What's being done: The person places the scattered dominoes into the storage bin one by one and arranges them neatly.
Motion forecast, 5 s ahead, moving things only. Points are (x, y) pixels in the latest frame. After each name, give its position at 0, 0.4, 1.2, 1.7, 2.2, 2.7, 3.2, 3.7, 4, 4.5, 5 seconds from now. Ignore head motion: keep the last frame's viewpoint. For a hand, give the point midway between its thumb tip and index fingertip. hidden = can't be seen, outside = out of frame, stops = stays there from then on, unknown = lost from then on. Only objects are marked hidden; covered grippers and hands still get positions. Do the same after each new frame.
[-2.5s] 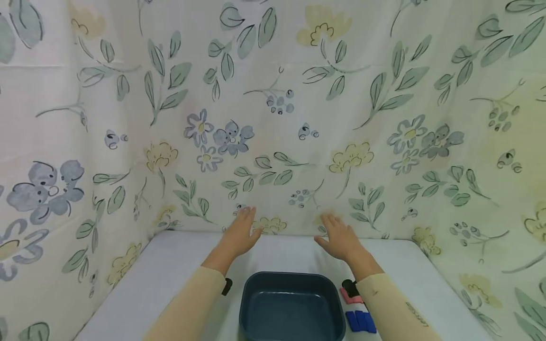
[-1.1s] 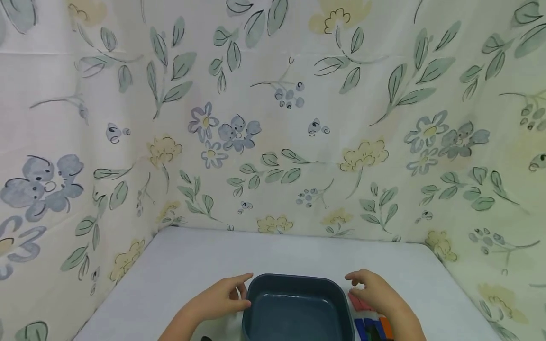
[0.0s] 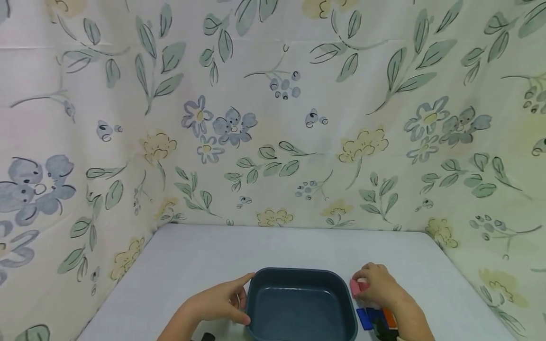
pink domino: (355, 288) (351, 273) (312, 282) (290, 289) (273, 296) (267, 298) stops
right hand: (355, 292) (351, 277) (312, 286) (289, 294) (272, 301) (267, 304) (265, 300) (264, 300) (265, 297) (283, 304) (304, 300)

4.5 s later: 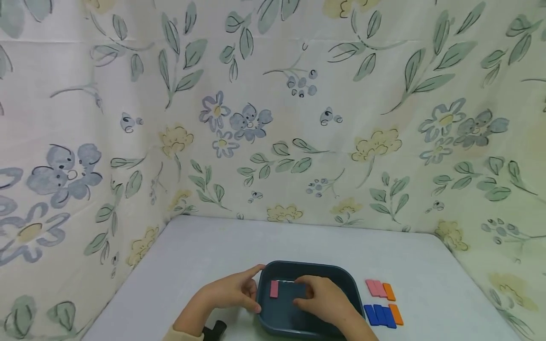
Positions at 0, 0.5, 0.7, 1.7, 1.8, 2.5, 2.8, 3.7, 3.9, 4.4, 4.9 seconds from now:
pink domino: (372, 287) (372, 287) (372, 287) (372, 287) (372, 287) (372, 287) (372, 287) (360, 275) (350, 275) (320, 281) (293, 288)
right hand: (293, 295) (314, 293) (320, 291) (371, 287) (372, 290) (375, 292) (374, 293) (362, 281) (352, 282) (321, 289) (294, 294)

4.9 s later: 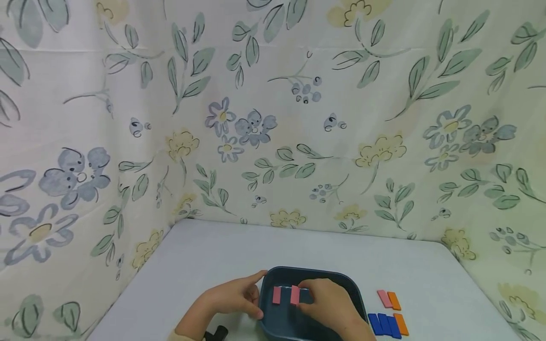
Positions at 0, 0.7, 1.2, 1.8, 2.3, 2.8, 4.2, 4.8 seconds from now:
pink domino: (295, 295) (287, 295) stops
right hand: (297, 300) (290, 299) (287, 299) (286, 298) (296, 298) (315, 290) (386, 291) (384, 302)

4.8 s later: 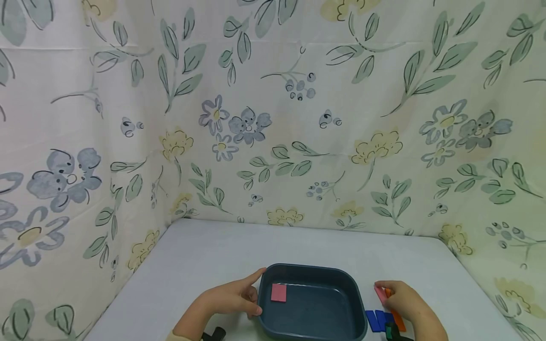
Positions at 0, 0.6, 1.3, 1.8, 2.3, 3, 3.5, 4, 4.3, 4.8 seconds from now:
pink domino: (381, 294) (382, 295) (371, 281) (349, 288) (321, 292) (299, 293) (291, 293) stops
right hand: (382, 299) (384, 301) (370, 285) (349, 293) (321, 299) (299, 296) (291, 294) stops

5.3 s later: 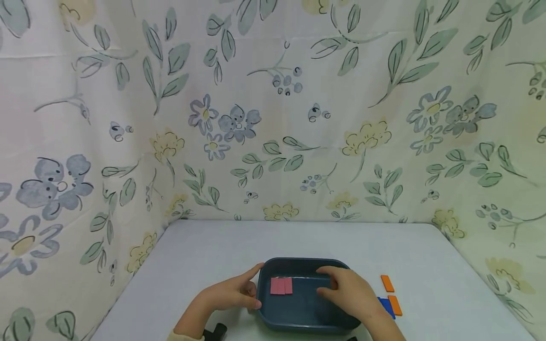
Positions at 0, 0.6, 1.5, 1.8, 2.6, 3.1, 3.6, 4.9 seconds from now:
orange domino: (387, 283) (387, 283) (387, 283) (387, 283) (386, 282) (371, 274) (353, 272) (298, 287)
right hand: (316, 286) (354, 271) (389, 278) (389, 285) (385, 285) (372, 277) (354, 274) (299, 290)

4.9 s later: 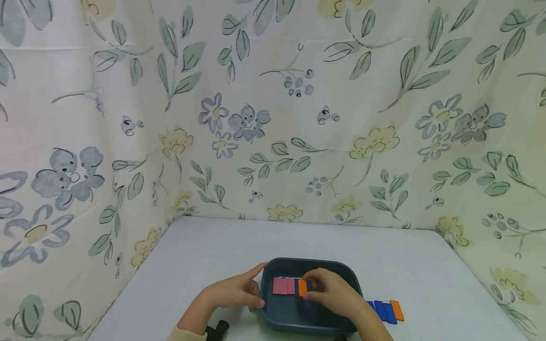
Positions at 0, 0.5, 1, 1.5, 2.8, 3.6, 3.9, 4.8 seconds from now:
blue domino: (372, 306) (372, 306) (372, 306) (372, 306) (372, 306) (372, 306) (373, 310) (371, 285)
right hand: (302, 290) (300, 291) (299, 289) (298, 288) (348, 283) (371, 314) (371, 316) (369, 291)

